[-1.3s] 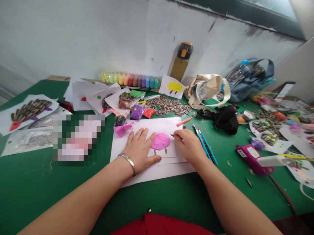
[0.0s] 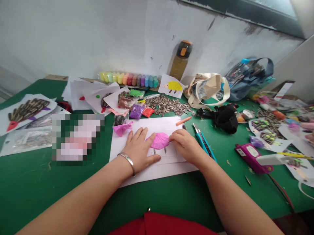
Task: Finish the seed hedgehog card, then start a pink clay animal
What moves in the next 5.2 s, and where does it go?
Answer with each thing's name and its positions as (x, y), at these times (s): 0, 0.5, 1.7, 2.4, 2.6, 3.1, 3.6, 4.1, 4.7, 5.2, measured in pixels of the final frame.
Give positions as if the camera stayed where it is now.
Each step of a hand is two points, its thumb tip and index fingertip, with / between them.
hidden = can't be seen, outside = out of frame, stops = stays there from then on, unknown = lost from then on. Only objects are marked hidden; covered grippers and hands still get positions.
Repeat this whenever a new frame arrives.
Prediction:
right hand: (173, 141)/(166, 143) (175, 139)/(170, 142) (173, 141)/(168, 143) (174, 141)/(169, 143) (173, 141)/(169, 144) (173, 142)/(167, 144) (170, 145)/(166, 147) (167, 145)/(164, 148) (165, 147)/(161, 150) (167, 146)/(161, 147)

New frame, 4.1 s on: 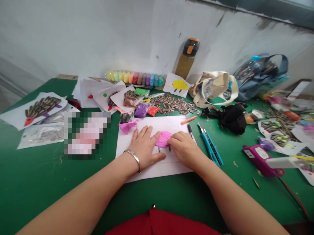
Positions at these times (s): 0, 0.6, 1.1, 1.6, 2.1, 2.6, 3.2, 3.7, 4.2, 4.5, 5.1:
right hand: (172, 144)/(168, 147) (169, 146)/(166, 148) (172, 144)/(166, 145) (168, 148)/(163, 148) (167, 148)/(162, 149) (167, 148)/(162, 150) (167, 148)/(162, 150) (168, 147)/(164, 148) stops

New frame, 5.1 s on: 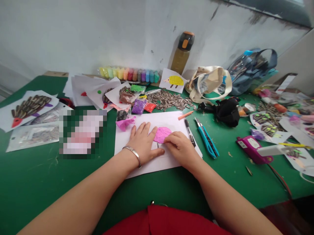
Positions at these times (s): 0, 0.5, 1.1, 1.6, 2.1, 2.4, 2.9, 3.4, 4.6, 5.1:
striped sunflower seed: (163, 143) hidden hidden (163, 142) (164, 141) (165, 141) (168, 139) (167, 137) (159, 144) (157, 133)
right hand: (167, 142)/(163, 144) (165, 142)/(162, 144) (164, 142)/(161, 146) (165, 142)/(162, 144) (167, 140)/(164, 143) (168, 140)/(165, 143) (170, 138)/(167, 140) (172, 136)/(168, 137) (162, 143)/(161, 148) (161, 137)/(157, 138)

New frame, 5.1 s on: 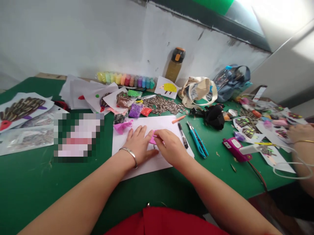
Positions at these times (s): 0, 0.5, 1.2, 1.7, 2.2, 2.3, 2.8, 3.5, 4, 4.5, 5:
striped sunflower seed: (154, 136) (157, 142) (156, 141) (150, 145) (148, 143) (148, 143) (149, 142) hidden hidden hidden (166, 127)
left hand: (157, 150)/(152, 132) (155, 151)/(151, 132) (147, 146)/(147, 133) (150, 148)/(148, 137) (149, 148)/(148, 137) (149, 148)/(148, 137) (148, 149)/(148, 136) (147, 150)/(148, 135) (148, 150)/(147, 135) (149, 151)/(147, 136) (151, 153)/(150, 133)
right hand: (158, 139)/(154, 140) (160, 141)/(157, 144) (160, 141)/(158, 144) (154, 145)/(153, 149) (152, 143)/(152, 146) (152, 142)/(153, 146) (153, 143)/(153, 147) (151, 142)/(151, 145) (150, 138)/(151, 142) (152, 138)/(152, 141) (170, 129)/(170, 131)

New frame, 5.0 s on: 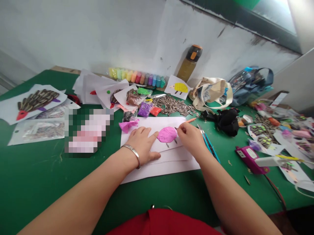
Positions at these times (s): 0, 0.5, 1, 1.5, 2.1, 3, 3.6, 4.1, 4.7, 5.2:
right hand: (180, 130)/(179, 133) (181, 130)/(179, 133) (181, 131)/(178, 133) (185, 137)/(175, 130) (182, 146)/(171, 136) (183, 142)/(171, 132) (182, 144)/(169, 134) (186, 142)/(173, 132) (188, 142)/(173, 131) (163, 152)/(161, 137)

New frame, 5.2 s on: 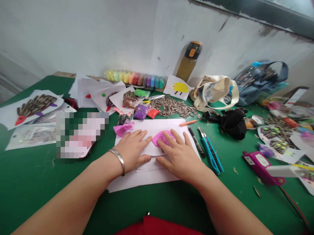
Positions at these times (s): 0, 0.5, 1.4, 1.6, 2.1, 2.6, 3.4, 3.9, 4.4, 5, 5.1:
left hand: (149, 156)/(152, 138) (149, 156)/(152, 139) (150, 157)/(150, 138) (150, 156)/(150, 139) (149, 157)/(150, 138) (149, 158)/(150, 138) (149, 157)/(151, 139) (148, 155)/(149, 138) (145, 153)/(149, 138) (143, 150)/(148, 139) (143, 149)/(148, 139)
right hand: (158, 158)/(157, 142) (156, 160)/(154, 141) (153, 156)/(153, 138) (151, 154)/(151, 138) (154, 151)/(154, 138) (158, 145)/(160, 132) (161, 142)/(162, 131) (177, 134)/(176, 133) (175, 133)/(172, 135) (178, 143)/(169, 139) (178, 144)/(169, 140)

